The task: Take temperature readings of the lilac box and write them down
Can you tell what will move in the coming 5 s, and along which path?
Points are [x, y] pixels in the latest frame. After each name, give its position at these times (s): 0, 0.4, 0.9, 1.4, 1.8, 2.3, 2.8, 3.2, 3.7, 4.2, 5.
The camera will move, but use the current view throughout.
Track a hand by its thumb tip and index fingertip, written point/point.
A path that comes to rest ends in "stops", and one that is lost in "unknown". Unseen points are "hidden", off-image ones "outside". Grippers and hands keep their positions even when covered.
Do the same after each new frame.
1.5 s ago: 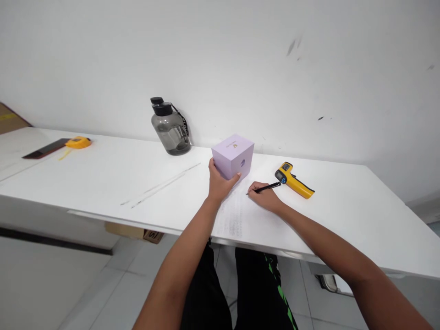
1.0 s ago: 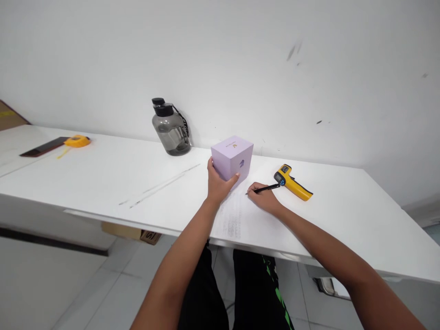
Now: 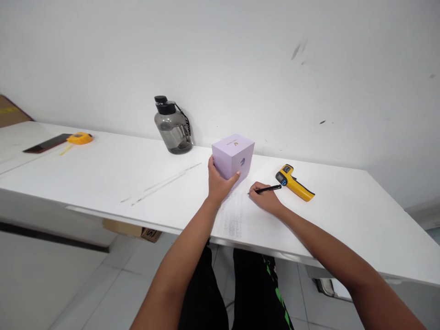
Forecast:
lilac box: [233, 157] [233, 157] [233, 156] [233, 156] [232, 155] [232, 155] [231, 154] [229, 153] [226, 153] [223, 155] [222, 155]
black pen: [267, 189] [267, 190] [266, 190] [266, 189] [266, 188] [267, 187] [267, 188] [267, 188] [264, 195] [243, 208] [240, 209]
left hand: [239, 173]/[212, 154] [239, 173]/[212, 155] [239, 173]/[213, 154] [239, 173]/[212, 154] [239, 172]/[211, 153] [239, 172]/[211, 153] [239, 172]/[209, 152] [237, 172]/[207, 153] [235, 170]/[204, 153] [232, 168]/[202, 154] [232, 168]/[202, 154]
right hand: [250, 193]/[251, 195] [251, 192]/[252, 195] [251, 193]/[252, 195] [250, 193]/[252, 195] [251, 194]/[252, 196] [252, 190]/[253, 192] [251, 190]/[251, 192] [250, 190]/[251, 192] [247, 189]/[245, 188] [248, 196]/[235, 192] [280, 187]/[290, 182]

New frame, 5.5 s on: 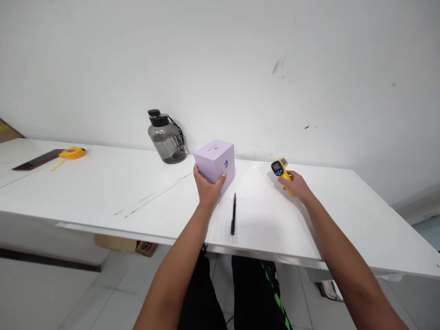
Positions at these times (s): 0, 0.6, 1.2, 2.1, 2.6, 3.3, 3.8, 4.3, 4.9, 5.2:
lilac box: [215, 163] [220, 165] [228, 167] [229, 166] [230, 165] [229, 165] [223, 164] stops
yellow infrared thermometer: [284, 176] [259, 184] [255, 186] [253, 187] [252, 187] [253, 186] [254, 181] stops
left hand: [225, 174]/[195, 162] [228, 176]/[200, 163] [234, 181]/[208, 163] [235, 182]/[209, 163] [235, 182]/[210, 162] [235, 181]/[208, 162] [231, 178]/[203, 162] stops
right hand: [277, 179]/[281, 175] [250, 192]/[255, 190] [244, 196]/[249, 197] [243, 197]/[248, 200] [242, 197]/[248, 201] [243, 195]/[247, 197] [245, 191]/[251, 179] [242, 192]/[251, 184] [242, 190]/[249, 183] [242, 188]/[249, 183]

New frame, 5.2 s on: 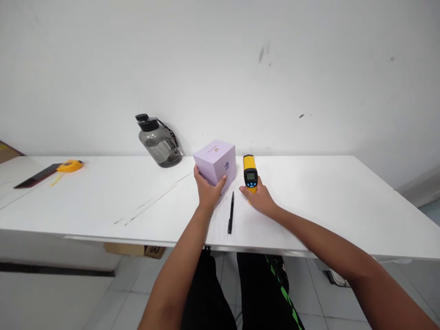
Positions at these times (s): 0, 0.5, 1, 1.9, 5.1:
black pen: [231, 213] [231, 213] [231, 213] [231, 213] [246, 203]
yellow infrared thermometer: [251, 176] [250, 175] [251, 175] [250, 175] [267, 176]
right hand: [239, 186]/[246, 180] [239, 186]/[246, 181] [239, 186]/[246, 181] [238, 187]/[246, 180] [240, 193]/[247, 199]

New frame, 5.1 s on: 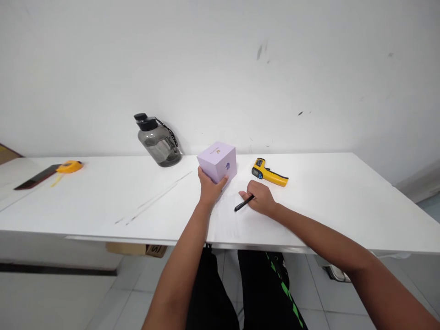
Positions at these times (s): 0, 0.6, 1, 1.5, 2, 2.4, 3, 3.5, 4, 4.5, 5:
black pen: [246, 201] [258, 190] stops

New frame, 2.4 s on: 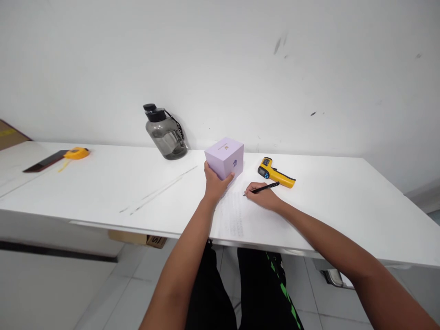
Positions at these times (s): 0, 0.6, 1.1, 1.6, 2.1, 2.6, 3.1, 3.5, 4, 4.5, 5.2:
black pen: [263, 189] [263, 187] [263, 188] [262, 188] [263, 188] [263, 188] [263, 193] [247, 201] [237, 204] stops
yellow infrared thermometer: [274, 173] [274, 173] [274, 173] [274, 173] [274, 173] [274, 173] [274, 173] [274, 173] [274, 173] [273, 173] [261, 168]
right hand: [246, 195]/[246, 195] [246, 192]/[246, 194] [246, 192]/[247, 194] [246, 193]/[246, 194] [247, 192]/[249, 194] [247, 193]/[249, 195] [245, 187]/[247, 186] [247, 192]/[239, 186] [261, 176]/[259, 170] [266, 178]/[276, 176] [260, 179]/[264, 163]

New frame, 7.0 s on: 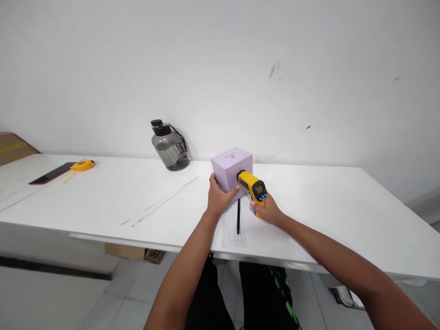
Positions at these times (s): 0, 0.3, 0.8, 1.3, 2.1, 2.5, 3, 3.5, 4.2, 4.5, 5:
lilac box: [232, 171] [231, 170] [226, 167] [218, 165] [216, 167] [216, 168] [216, 168] [216, 168] [218, 168] stops
yellow infrared thermometer: [255, 190] [255, 190] [260, 184] [260, 183] [259, 183] [259, 183] [258, 184] [258, 184] [257, 184] [259, 182] [264, 177]
left hand: [239, 187]/[217, 172] [239, 186]/[216, 171] [235, 184]/[210, 170] [229, 180]/[200, 169] stops
right hand: [248, 202]/[250, 192] [248, 202]/[250, 193] [253, 193]/[256, 186] [252, 192]/[258, 182] [252, 193]/[257, 182] [252, 194]/[256, 183] [251, 194]/[255, 182] [251, 194]/[255, 183] [251, 194]/[255, 183] [251, 192]/[255, 184] [258, 184]/[262, 173]

